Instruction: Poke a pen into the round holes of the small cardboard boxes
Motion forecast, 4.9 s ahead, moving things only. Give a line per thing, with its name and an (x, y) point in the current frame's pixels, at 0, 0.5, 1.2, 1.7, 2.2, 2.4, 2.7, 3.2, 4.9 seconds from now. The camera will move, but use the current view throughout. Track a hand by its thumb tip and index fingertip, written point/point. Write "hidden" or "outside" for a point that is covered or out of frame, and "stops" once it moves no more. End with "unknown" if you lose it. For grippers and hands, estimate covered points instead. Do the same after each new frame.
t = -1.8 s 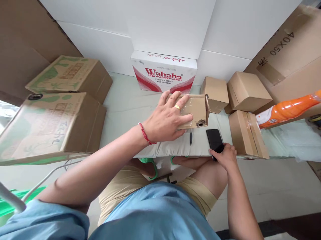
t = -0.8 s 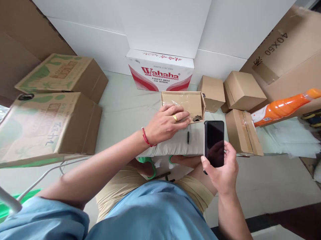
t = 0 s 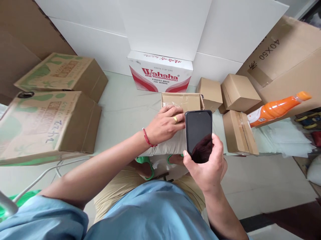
wide brown cardboard box with clear tape: (182, 105) (182, 104) (163, 108) (154, 116) (148, 120) (153, 132) (149, 136) (148, 130) (72, 65)
black smartphone: (199, 136) (200, 136) (209, 139) (212, 138) (211, 136) (212, 139) stops
left hand: (182, 123)/(186, 126) (182, 123)/(186, 124) (166, 127)/(159, 113) (145, 121)/(130, 92) (123, 125)/(119, 108) (124, 148)/(113, 121) (138, 167)/(127, 130) (117, 141)/(112, 126) unknown
right hand: (187, 149)/(211, 133) (186, 149)/(211, 133) (197, 148)/(218, 136) (204, 145)/(219, 138) (205, 138)/(216, 133) (182, 138)/(182, 127) (171, 144)/(173, 133) (170, 147)/(173, 135) (169, 152)/(166, 147)

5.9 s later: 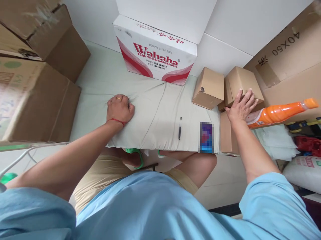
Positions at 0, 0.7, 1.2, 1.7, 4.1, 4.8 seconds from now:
small brown cardboard box with corner hole: (243, 88) (251, 80) (190, 119) (174, 122) (163, 118) (154, 118)
left hand: (132, 105)/(130, 100) (131, 105)/(130, 101) (131, 105)/(130, 102) (132, 105)/(132, 102) (86, 168)/(94, 167) (106, 133)/(126, 130)
right hand: (225, 105)/(242, 90) (239, 100)/(257, 88) (223, 138)/(214, 129) (200, 141)/(189, 139) (204, 171)/(199, 174) (183, 143)/(177, 130)

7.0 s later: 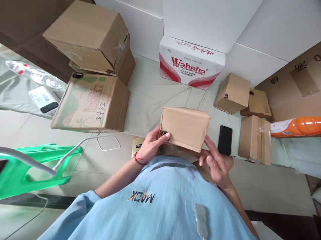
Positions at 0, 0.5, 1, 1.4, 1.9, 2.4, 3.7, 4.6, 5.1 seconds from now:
small brown cardboard box with corner hole: (185, 129) (184, 128) (192, 129) (186, 127) (190, 127) (184, 125) (190, 124) stops
left hand: (169, 133)/(171, 131) (160, 139)/(166, 148) (176, 158)/(167, 131) (175, 155)/(163, 118) (177, 145)/(169, 115) (181, 143)/(169, 122) (184, 143)/(176, 124) (183, 143)/(176, 124) (182, 140)/(174, 122)

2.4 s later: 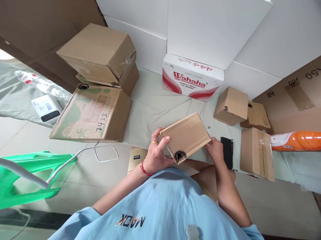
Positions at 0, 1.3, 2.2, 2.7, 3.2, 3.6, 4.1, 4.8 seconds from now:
small brown cardboard box with corner hole: (185, 137) (191, 137) (191, 137) (190, 136) (190, 137) (188, 134) (185, 130) (189, 126)
black smartphone: (227, 153) (227, 153) (227, 153) (227, 153) (227, 153) (227, 153) (227, 153) (232, 158)
pen with black grip: hidden (209, 163) (207, 163) (210, 159) (214, 159) (233, 150) (222, 141) (225, 143)
left hand: (181, 155)/(170, 136) (185, 156)/(177, 137) (184, 155)/(177, 137) (183, 153)/(175, 135) (184, 154)/(176, 136) (183, 152)/(173, 133) (179, 148)/(169, 129) (183, 143)/(176, 125)
right hand: (205, 140)/(208, 143) (190, 157)/(189, 161) (191, 156)/(188, 157) (196, 153)/(193, 156) (198, 153)/(197, 160) (218, 146)/(216, 147) (218, 149)/(221, 149) (219, 160)/(231, 164)

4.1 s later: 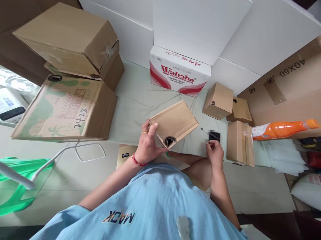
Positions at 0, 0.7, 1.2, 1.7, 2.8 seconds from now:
small brown cardboard box with corner hole: (174, 125) (177, 120) (177, 120) (186, 129) (134, 126)
black smartphone: (215, 139) (215, 146) (230, 154) (207, 160) (198, 144)
left hand: (169, 143)/(157, 124) (173, 138)/(164, 120) (173, 139)/(162, 120) (179, 145)/(177, 134) (135, 142)/(91, 115)
right hand: (207, 142)/(209, 142) (208, 153)/(219, 155) (220, 159)/(234, 156) (199, 172)/(216, 151) (193, 152)/(204, 143)

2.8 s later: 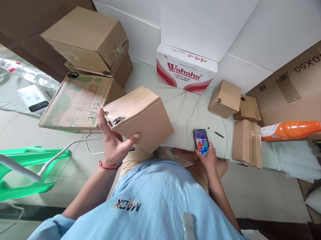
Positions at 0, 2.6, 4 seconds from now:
small brown cardboard box with corner hole: (139, 120) (80, 84) (80, 84)
left hand: (140, 135)/(102, 107) (139, 130)/(133, 119) (149, 128)/(146, 122)
right hand: (196, 149)/(208, 141) (188, 151)/(187, 152) (231, 110)/(231, 107)

